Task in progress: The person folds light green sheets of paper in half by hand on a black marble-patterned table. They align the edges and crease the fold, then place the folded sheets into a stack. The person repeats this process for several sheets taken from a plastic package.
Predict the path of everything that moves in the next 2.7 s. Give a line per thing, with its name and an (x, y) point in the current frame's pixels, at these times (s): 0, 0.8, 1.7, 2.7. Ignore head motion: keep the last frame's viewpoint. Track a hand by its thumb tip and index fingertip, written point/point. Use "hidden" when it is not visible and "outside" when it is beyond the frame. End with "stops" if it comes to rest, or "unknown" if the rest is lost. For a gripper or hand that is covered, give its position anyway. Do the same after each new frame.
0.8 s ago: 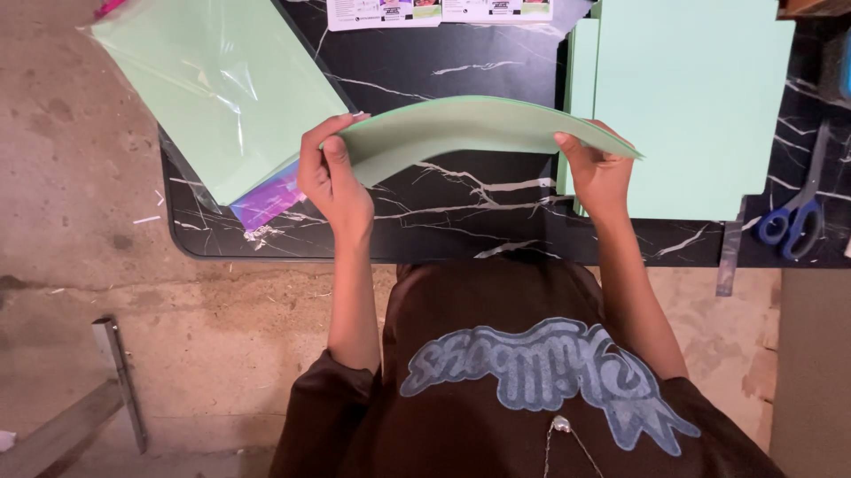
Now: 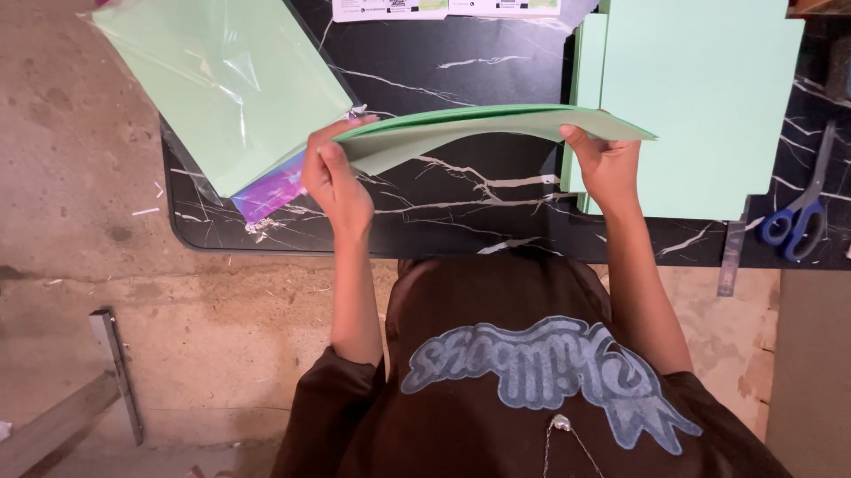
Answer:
bunch of light green paper sheets: (489, 122) (494, 155) (494, 161) (485, 123)
left hand: (334, 147)/(355, 125) (383, 178)/(348, 112) (394, 177)/(337, 141) (320, 141)/(345, 135)
right hand: (563, 126)/(567, 126) (574, 158)/(597, 103) (654, 124)/(617, 105) (581, 128)/(607, 119)

